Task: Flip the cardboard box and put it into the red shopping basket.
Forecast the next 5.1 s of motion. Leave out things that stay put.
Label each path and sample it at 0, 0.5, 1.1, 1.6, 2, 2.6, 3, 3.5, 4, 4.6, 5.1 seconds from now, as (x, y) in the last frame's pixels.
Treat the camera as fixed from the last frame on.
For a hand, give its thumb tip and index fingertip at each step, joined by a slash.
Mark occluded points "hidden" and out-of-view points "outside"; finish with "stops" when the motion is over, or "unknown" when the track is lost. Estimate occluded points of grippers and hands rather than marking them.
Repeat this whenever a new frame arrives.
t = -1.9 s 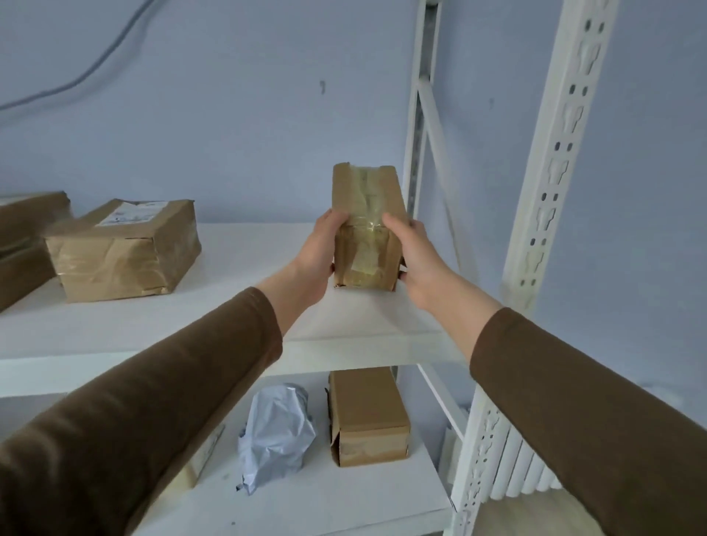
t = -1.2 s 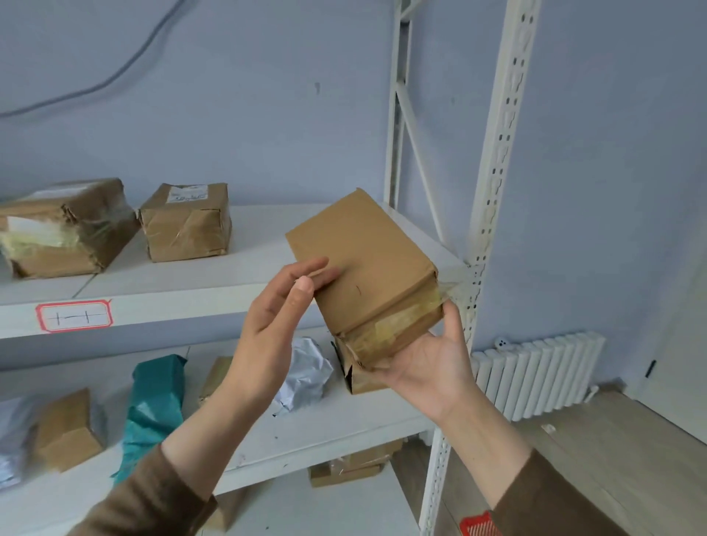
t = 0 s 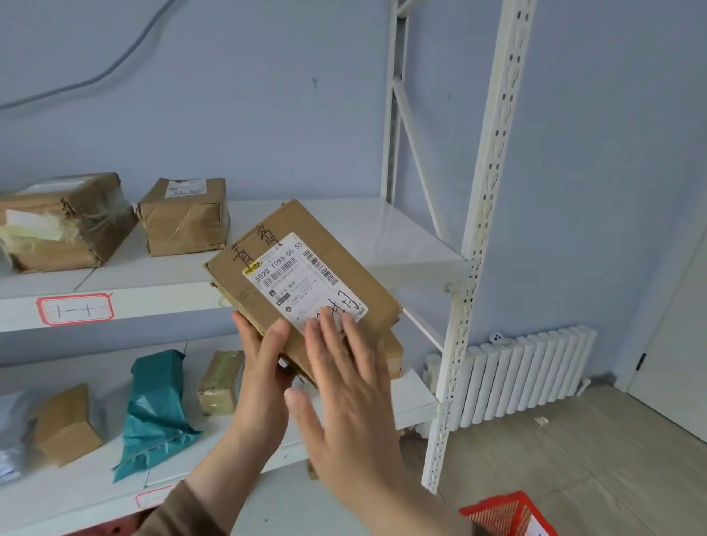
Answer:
flat cardboard box with handwriting: (303, 285) (321, 299) (340, 303) (404, 334) (471, 377) (617, 449) (592, 461) (578, 499) outside outside outside
left hand: (295, 319)/(269, 289) (273, 295)/(312, 296) (320, 331)/(329, 318) (360, 348)/(391, 342) (438, 391)/(467, 394) (621, 467)/(615, 462) (610, 476)/(593, 467) (595, 504)/(563, 499) outside outside outside
right hand: (293, 382)/(311, 316) (376, 323)/(365, 309) (376, 364)/(389, 322) (445, 371)/(438, 358) (519, 417)/(502, 405) (697, 475)/(667, 473) (649, 479)/(641, 486) (612, 512)/(594, 517) outside outside outside

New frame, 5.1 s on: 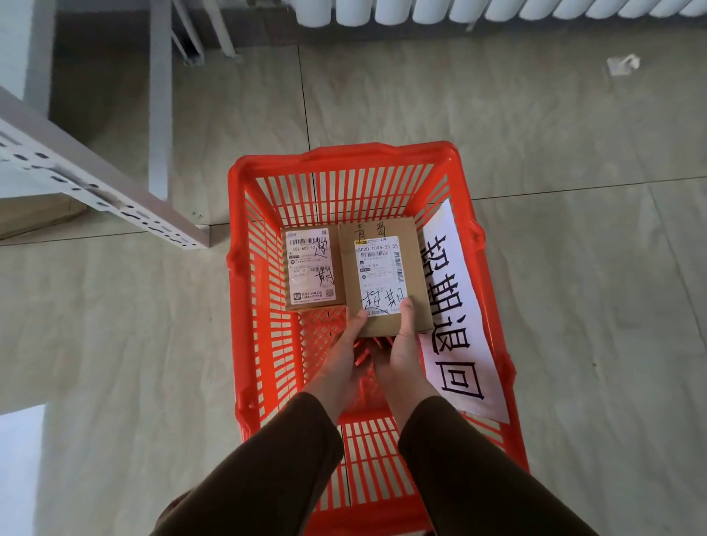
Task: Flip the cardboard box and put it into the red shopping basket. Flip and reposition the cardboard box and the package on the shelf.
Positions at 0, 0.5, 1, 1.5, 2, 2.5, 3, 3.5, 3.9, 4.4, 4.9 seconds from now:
left hand: (372, 314)/(368, 315) (374, 352)/(376, 351) unknown
right hand: (401, 301)/(379, 304) (379, 351)/(417, 319) unknown

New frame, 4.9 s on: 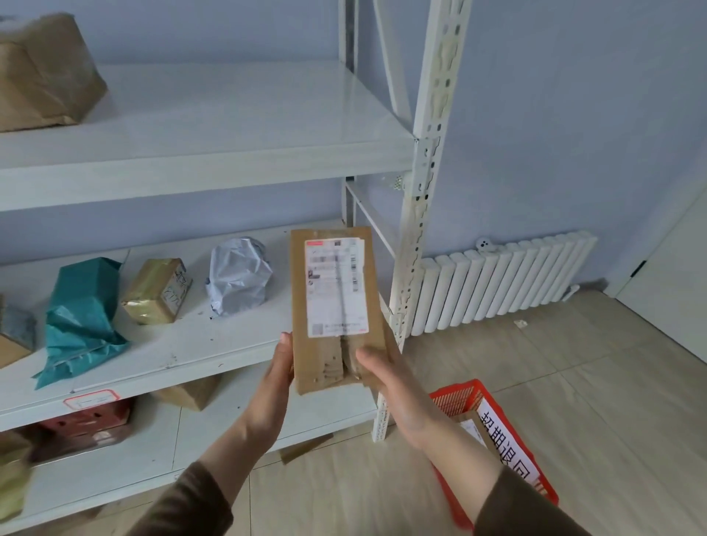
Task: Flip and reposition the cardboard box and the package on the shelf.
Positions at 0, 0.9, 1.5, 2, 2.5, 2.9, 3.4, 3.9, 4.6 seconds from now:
tall cardboard box with white label: (337, 309) (334, 261) (328, 252) stops
light gray plastic mailer package: (239, 275) (239, 275) (239, 275) (239, 275) (238, 289) (243, 360) (261, 440) (287, 416) (252, 382)
left hand: (294, 335)/(324, 322) (319, 292)/(319, 273) (314, 253)/(312, 247) (218, 252)/(200, 249) (222, 279)/(223, 283) (210, 361)/(221, 347) (200, 469)/(219, 443) (211, 453)/(234, 418) (199, 399)/(221, 389)
right hand: (348, 353)/(358, 316) (344, 270)/(348, 276) (347, 250)/(346, 250) (258, 252)/(272, 236) (248, 280)/(262, 274) (263, 367)/(276, 333) (305, 465)/(299, 419) (330, 400)/(308, 417) (279, 364)/(275, 364)

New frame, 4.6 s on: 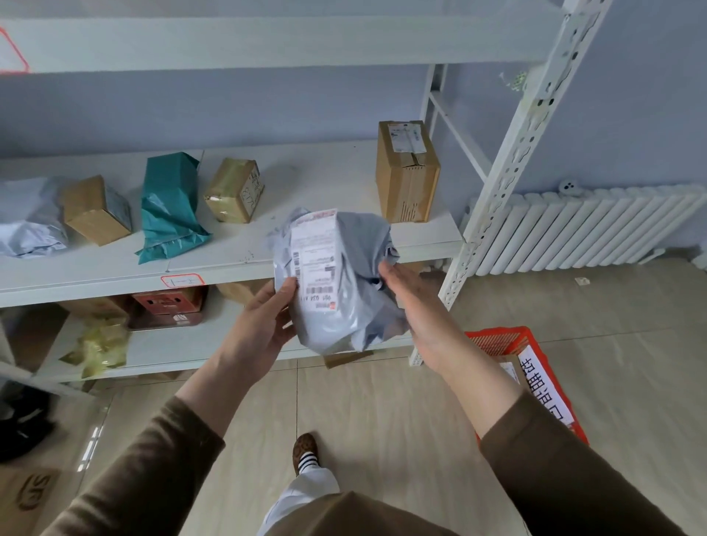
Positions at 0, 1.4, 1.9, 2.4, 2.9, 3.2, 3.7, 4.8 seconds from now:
light gray plastic mailer package: (336, 281) (321, 170) (311, 174) (316, 179) stops
small yellow-taped cardboard box: (234, 190) (234, 190) (234, 190) (235, 188) (234, 195) (234, 239) (250, 304) (263, 281)
left hand: (292, 285)/(310, 281) (322, 188)/(317, 181) (303, 181)/(292, 186) (226, 184)/(211, 178) (218, 207)/(216, 205) (208, 268)/(206, 255) (199, 356)/(215, 317) (249, 345)/(239, 289)
right hand: (379, 260)/(367, 263) (339, 185)/(337, 185) (322, 176)/(339, 160) (233, 189)/(240, 186) (240, 195)/(248, 194) (238, 250)/(257, 253) (285, 323)/(260, 319) (245, 340)/(298, 259)

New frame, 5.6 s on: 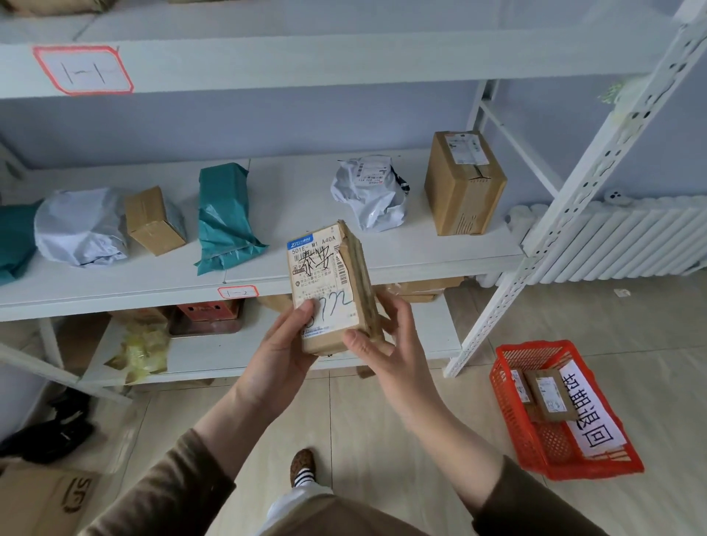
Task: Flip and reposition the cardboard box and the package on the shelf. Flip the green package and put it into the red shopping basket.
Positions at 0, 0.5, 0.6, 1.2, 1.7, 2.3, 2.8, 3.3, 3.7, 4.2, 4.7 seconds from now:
small yellow-taped cardboard box: (331, 287) (291, 224) (288, 214) (295, 200) stops
long green plastic mailer package: (226, 218) (226, 218) (226, 218) (226, 218) (230, 225) (238, 289) (249, 289) (222, 300) (229, 259) (279, 264) (328, 275)
left hand: (315, 305)/(332, 294) (275, 243)/(287, 236) (272, 230)/(283, 222) (277, 200)/(280, 195) (206, 201)/(205, 212) (193, 252)/(212, 269) (218, 328)/(203, 270) (205, 325)/(189, 295) (201, 311)/(224, 302) (238, 331)/(229, 291) (288, 334)/(287, 301)
right hand: (342, 334)/(369, 293) (303, 235)/(308, 240) (297, 219)/(296, 225) (298, 200)/(308, 195) (221, 200)/(252, 202) (233, 260)/(237, 258) (289, 292)/(272, 295) (231, 305)/(237, 304) (232, 330)/(256, 281) (260, 322)/(273, 300) (319, 333)/(325, 315)

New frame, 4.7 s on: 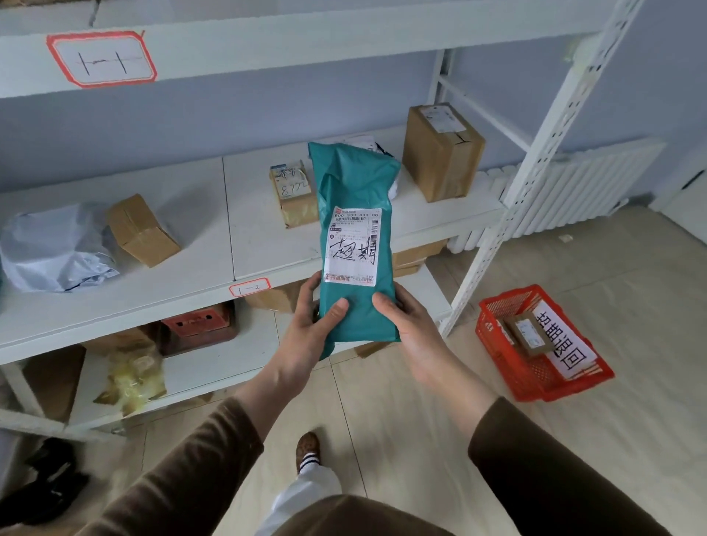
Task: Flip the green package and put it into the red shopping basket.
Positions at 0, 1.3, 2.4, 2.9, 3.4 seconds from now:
long green plastic mailer package: (356, 245) (673, 317) (543, 350) (517, 362) (515, 364)
left hand: (346, 299)/(333, 272) (667, 354)/(636, 330) (552, 373)/(536, 366) (528, 386)/(510, 383) (532, 392)/(509, 379)
right hand: (373, 293)/(370, 278) (686, 357)/(676, 345) (559, 362)/(552, 362) (532, 374)/(527, 375) (527, 376)/(523, 375)

